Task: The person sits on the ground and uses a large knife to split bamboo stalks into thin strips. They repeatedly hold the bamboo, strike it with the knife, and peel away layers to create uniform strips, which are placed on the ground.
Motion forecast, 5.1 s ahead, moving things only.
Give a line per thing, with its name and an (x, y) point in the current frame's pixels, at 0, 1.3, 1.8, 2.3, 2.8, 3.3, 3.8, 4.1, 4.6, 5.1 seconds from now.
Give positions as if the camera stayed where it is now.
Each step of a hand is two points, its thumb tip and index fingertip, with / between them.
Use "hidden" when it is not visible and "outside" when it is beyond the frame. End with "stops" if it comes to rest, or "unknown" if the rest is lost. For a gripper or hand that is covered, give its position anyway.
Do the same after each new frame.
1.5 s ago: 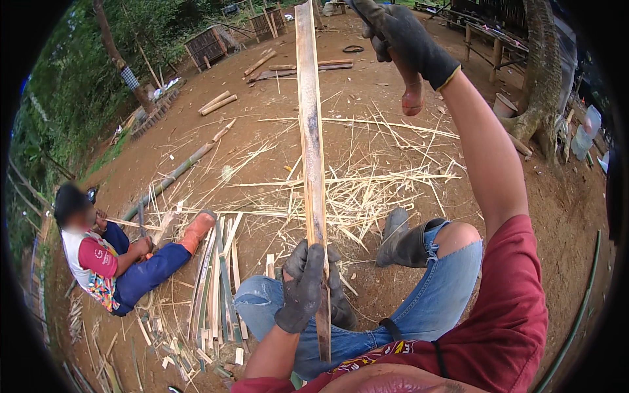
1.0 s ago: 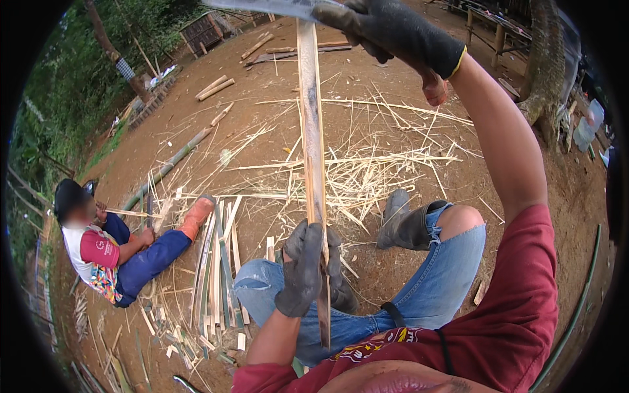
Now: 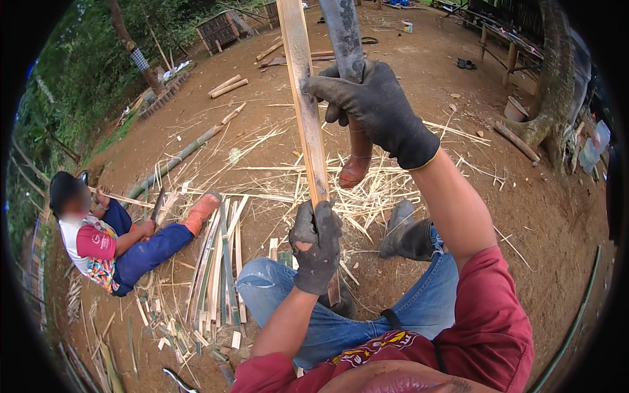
large knife with wooden handle: (350, 64) (454, 71) (420, 90) (406, 171) (393, 140) (322, 243) (315, 87) outside (406, 127) (326, 235)
green bamboo strip with pale inner face: (311, 138) (289, 168) (307, 197) (303, 177) (297, 179) (296, 181) (313, 173) (314, 170) (316, 178) (313, 194)
left hand: (322, 204)/(330, 205) (283, 204)/(313, 243) (288, 211)/(349, 227) (295, 213)/(345, 213) (295, 213)/(342, 216) (318, 232)/(321, 199) (311, 225)/(343, 203) (314, 230)/(345, 208) (316, 212)/(327, 210) (313, 213)/(316, 189)
right hand: (314, 86)/(316, 88) (431, 55)/(426, 55) (414, 87)/(403, 90) (404, 161)/(396, 158) (398, 154)/(392, 175) (350, 254)/(324, 234) (343, 103)/(321, 76) (347, 1)/outside (407, 116)/(398, 116) (342, 245)/(345, 207)

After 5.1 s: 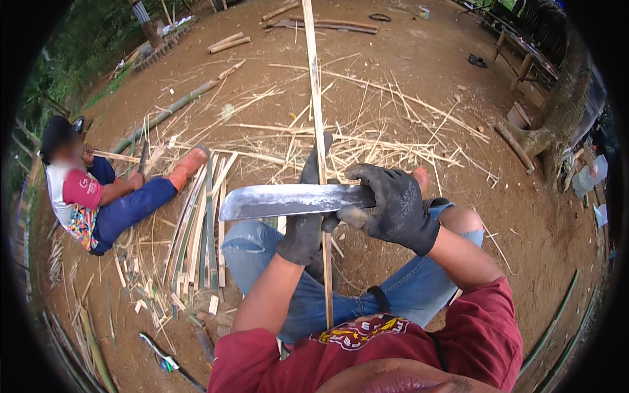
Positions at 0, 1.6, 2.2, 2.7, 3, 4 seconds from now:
large knife with wooden handle: (329, 198) (318, 195) (325, 160) (347, 85) (351, 38) (392, 165)
green bamboo strip with pale inner face: (320, 152) (320, 169) (327, 154) (323, 154) (328, 150) (328, 179)
left hand: (320, 172)/(323, 148) (318, 185)/(329, 169) (312, 177)/(343, 171) (314, 182)/(334, 164) (314, 190)/(338, 171) (323, 176)/(332, 175)
right hand: (345, 212)/(354, 171) (359, 184)/(371, 159) (339, 176)/(354, 143) (359, 96)/(378, 70) (361, 49)/(379, 33) (387, 156)/(382, 165)

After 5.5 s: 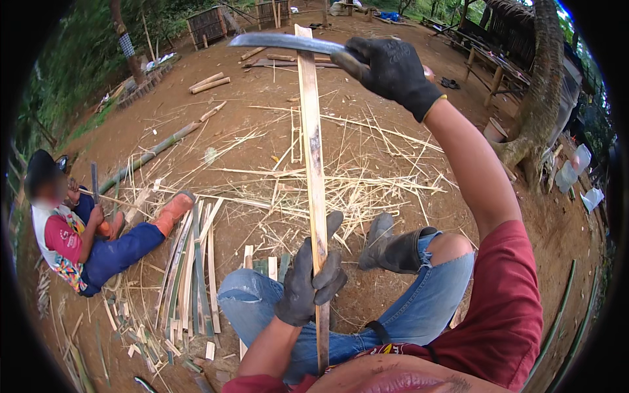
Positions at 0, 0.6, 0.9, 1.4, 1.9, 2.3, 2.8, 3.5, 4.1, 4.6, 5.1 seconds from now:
large knife with wooden handle: (329, 49) (392, 90) (370, 153) (345, 213) (368, 217) (386, 247) (380, 254) (384, 242) (379, 238) (278, 246) (258, 287)
green bamboo strip with pale inner face: (316, 192) (306, 219) (309, 236) (315, 264) (292, 242) (238, 213) (244, 214) (236, 219) (252, 215) (229, 262) (233, 283)
left hand: (315, 242)/(337, 219) (308, 217)/(308, 209) (302, 204)/(304, 200) (300, 195)/(312, 192) (260, 145)/(271, 139) (186, 133)/(191, 145) (186, 154)/(197, 159) (177, 147)/(203, 128) (178, 147)/(196, 139) (204, 304)/(211, 255) (203, 361)/(199, 289)
right hand: (337, 63)/(351, 52) (374, 68)/(361, 79) (341, 101)/(330, 116) (302, 119)/(312, 128) (347, 120)/(336, 133) (379, 239)/(358, 231) (377, 255)/(357, 266) (362, 258)/(360, 263) (377, 242)/(358, 246) (305, 288)/(300, 271) (284, 311)/(281, 284)

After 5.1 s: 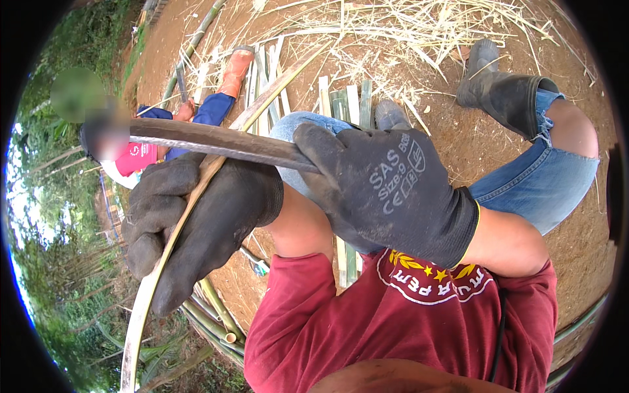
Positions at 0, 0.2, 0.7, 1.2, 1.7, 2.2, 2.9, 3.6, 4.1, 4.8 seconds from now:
large knife with wooden handle: (275, 152) (281, 146) (344, 97) (420, 76) (383, 44) (423, 42) (424, 49) (332, 106) (254, 169) (328, 81)
green bamboo strip with pale inner face: (208, 172) (206, 175) (187, 189) (170, 177) (183, 159) (186, 155) (230, 207) (212, 188) (239, 205) (233, 213)
left hand: (166, 298)/(163, 201) (162, 297)/(152, 216) (148, 336)/(132, 260) (97, 282)/(106, 249) (99, 253)/(94, 207) (103, 251)/(79, 224) (161, 341)/(188, 341) (169, 325)/(181, 239) (204, 347)/(231, 282) (193, 349)/(242, 303)
right hand: (320, 181)/(311, 141) (333, 169)/(328, 141) (369, 125)/(377, 110) (407, 89)/(412, 89) (361, 71)/(357, 67) (388, 55)/(385, 58) (380, 66)/(383, 61) (342, 119)/(328, 96) (302, 182)/(288, 147) (350, 101)/(353, 92)

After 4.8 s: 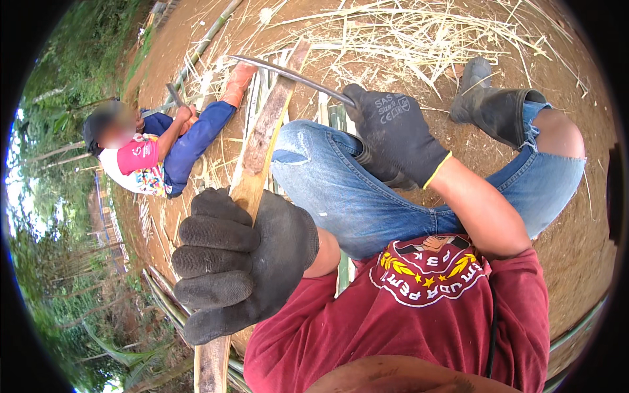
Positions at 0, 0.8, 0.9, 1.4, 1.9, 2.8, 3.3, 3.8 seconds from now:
large knife with wooden handle: (329, 92) hidden hidden hidden hidden (435, 104) (445, 110) (446, 112)
green bamboo strip with pale inner face: (246, 192) (171, 117) (174, 102) (164, 92) (154, 72) (320, 202) (306, 151) (306, 151)
grey-green bamboo strip: hidden (266, 140) (266, 140) (266, 140) (266, 140) (266, 140) (266, 140) (266, 124)
left hand: (190, 330)/(244, 285) (95, 156)/(127, 113) (93, 145)/(124, 101) (89, 131)/(113, 87) (144, 58)/(157, 57) (340, 169)/(337, 169) (304, 179)/(295, 181) (296, 184)/(296, 184)
right hand: (349, 112)/(352, 104) (435, 107)/(440, 104) (396, 77)/(399, 64) (364, 72)/(380, 92) (400, 87)/(411, 93) (418, 117)/(423, 121) (438, 128)/(449, 116) (438, 126)/(446, 120)

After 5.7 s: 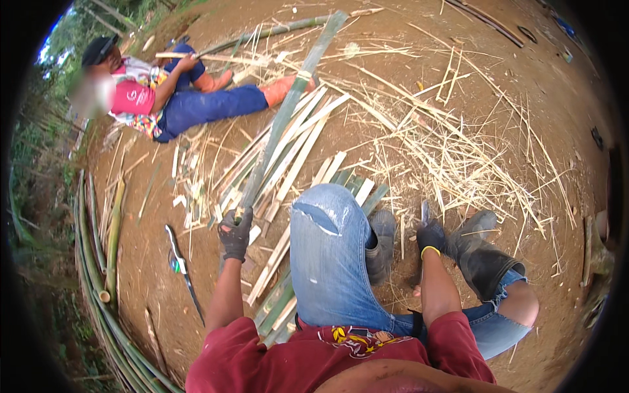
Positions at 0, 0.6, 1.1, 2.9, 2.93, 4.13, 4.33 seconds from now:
large knife with wooden handle: (426, 226) (443, 262) stops
grey-green bamboo strip: (283, 118) (458, 83) (505, 112) (513, 142) (510, 141) (484, 154) (483, 155)
left hand: (248, 210)/(241, 215) (330, 141)/(327, 129) (569, 92)/(551, 77) (404, 53)/(381, 48) (422, 50)/(403, 44) (525, 145)/(515, 140) (524, 147)/(515, 142)
right hand: (419, 217)/(429, 216) (544, 79)/(524, 74) (533, 138)/(522, 140) (529, 149)/(523, 154) (523, 151)/(518, 156) unknown

